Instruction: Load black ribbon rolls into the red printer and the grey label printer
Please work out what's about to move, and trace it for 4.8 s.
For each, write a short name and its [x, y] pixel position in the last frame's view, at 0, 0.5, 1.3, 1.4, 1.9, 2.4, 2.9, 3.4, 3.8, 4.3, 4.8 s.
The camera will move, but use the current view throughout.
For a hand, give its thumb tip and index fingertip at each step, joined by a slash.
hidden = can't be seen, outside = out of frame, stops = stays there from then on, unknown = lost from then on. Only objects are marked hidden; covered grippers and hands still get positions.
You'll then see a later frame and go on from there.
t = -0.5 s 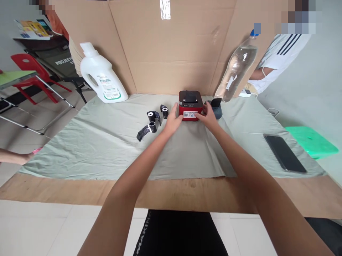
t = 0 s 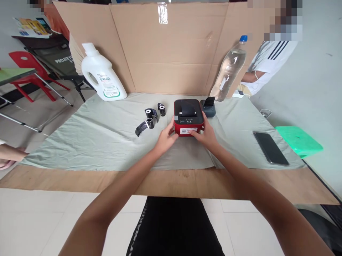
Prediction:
red printer with black lid: [188, 118] [187, 132] [188, 133] stops
black ribbon roll: hidden hidden hidden hidden hidden [185, 120] [185, 120] [187, 124] [182, 122] [174, 119] [172, 116]
left hand: [175, 135]/[176, 114] [172, 150]/[173, 130] [167, 144]/[173, 133] [168, 144]/[173, 134] [175, 134]/[168, 135] [178, 136]/[168, 137] [176, 125]/[176, 125] [182, 128]/[183, 128] unknown
right hand: [188, 130]/[199, 110] [187, 147]/[199, 125] [189, 146]/[199, 126] [190, 146]/[198, 127] [191, 145]/[198, 126] [189, 146]/[198, 126] [190, 146]/[198, 126] [189, 146]/[198, 126] [189, 146]/[198, 126] [193, 115]/[192, 115] [178, 121]/[174, 119]

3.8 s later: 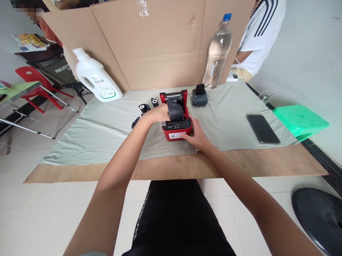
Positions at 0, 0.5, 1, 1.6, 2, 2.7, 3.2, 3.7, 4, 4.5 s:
black ribbon roll: [171, 113] [162, 110] [158, 108] [161, 109] [165, 110] [166, 115] [167, 115] [166, 115] [164, 115] [157, 116]
right hand: [180, 135]/[187, 115] [175, 104]/[175, 104] [163, 111]/[159, 110] [164, 110]/[163, 106] [166, 110]/[163, 110] [172, 111]/[164, 107] [169, 113]/[165, 108] [170, 111]/[165, 106] [162, 99]/[165, 106] [162, 116]/[158, 108]

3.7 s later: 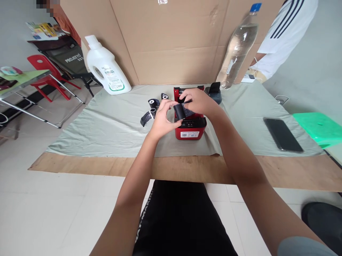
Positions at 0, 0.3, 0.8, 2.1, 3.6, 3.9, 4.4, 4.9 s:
black ribbon roll: [180, 112] [178, 111] [171, 111] [173, 106] [167, 103] [168, 104] [168, 105] [165, 106]
left hand: [183, 120]/[179, 105] [183, 120]/[178, 104] [185, 121]/[168, 96] [177, 113]/[176, 102] [170, 105]/[165, 96] [177, 110]/[166, 95] [174, 112]/[167, 98] [170, 112]/[166, 98]
right hand: [184, 108]/[179, 101] [179, 93]/[181, 101] [176, 112]/[173, 103] [178, 111]/[172, 103] [172, 105]/[173, 106] [173, 102]/[175, 105] [175, 104]/[177, 107] [169, 107]/[172, 114]

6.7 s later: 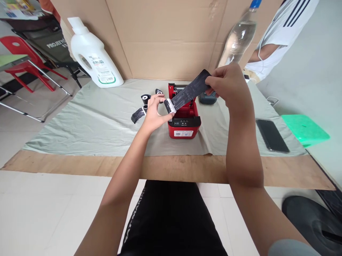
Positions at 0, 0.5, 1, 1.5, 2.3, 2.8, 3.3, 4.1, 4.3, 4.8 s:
black ribbon roll: [170, 107] [181, 110] [185, 112] [186, 111] [187, 114] [182, 112] [182, 113] [185, 119] [185, 118] hidden
left hand: [173, 115]/[167, 104] [175, 116]/[183, 106] [180, 113]/[184, 112] [177, 109]/[179, 113] [175, 112]/[184, 115] [178, 107]/[168, 113] [179, 113]/[177, 117] [183, 126]/[186, 126] stops
right hand: [205, 86]/[208, 89] [208, 105]/[219, 105] [198, 108]/[208, 107] [195, 112]/[204, 110] [195, 111]/[207, 112] [197, 94]/[207, 100] [206, 109]/[204, 111] [201, 105]/[200, 94] [199, 98]/[197, 84] [186, 84]/[182, 84]

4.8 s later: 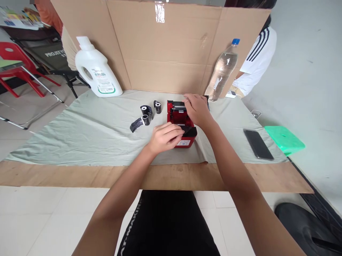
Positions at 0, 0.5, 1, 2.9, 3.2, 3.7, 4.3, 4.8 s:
small grey label printer: [204, 105] [204, 105] [204, 105] [204, 105] [204, 105] [202, 104] [184, 132] [184, 133]
red printer with black lid: [181, 128] [181, 130] [180, 130] [180, 101] stops
left hand: [180, 134]/[183, 135] [175, 125]/[173, 114] [172, 122]/[174, 114] [172, 100]/[174, 92] [172, 98]/[173, 92] [178, 129]/[174, 119] [175, 139]/[175, 126] [172, 140]/[177, 128]
right hand: [184, 99]/[179, 99] [193, 112]/[184, 111] [192, 125]/[188, 110] [181, 111]/[187, 97] [180, 109]/[186, 97] [194, 113]/[210, 104] [179, 139]/[193, 127] [177, 140]/[194, 129]

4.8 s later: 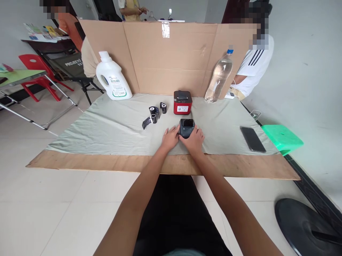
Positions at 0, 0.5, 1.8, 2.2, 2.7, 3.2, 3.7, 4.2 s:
left hand: [177, 135]/[180, 125] [176, 135]/[180, 126] [175, 134]/[180, 126] [175, 134]/[179, 126] [175, 134]/[179, 126] [175, 134]/[179, 122] [179, 135]/[185, 120] [179, 135]/[185, 120]
right hand: [181, 136]/[195, 126] [181, 136]/[195, 125] [181, 136]/[194, 125] [180, 136]/[194, 126] [181, 136]/[195, 126] [182, 136]/[195, 126] [200, 116]/[193, 113] [193, 111]/[190, 107]

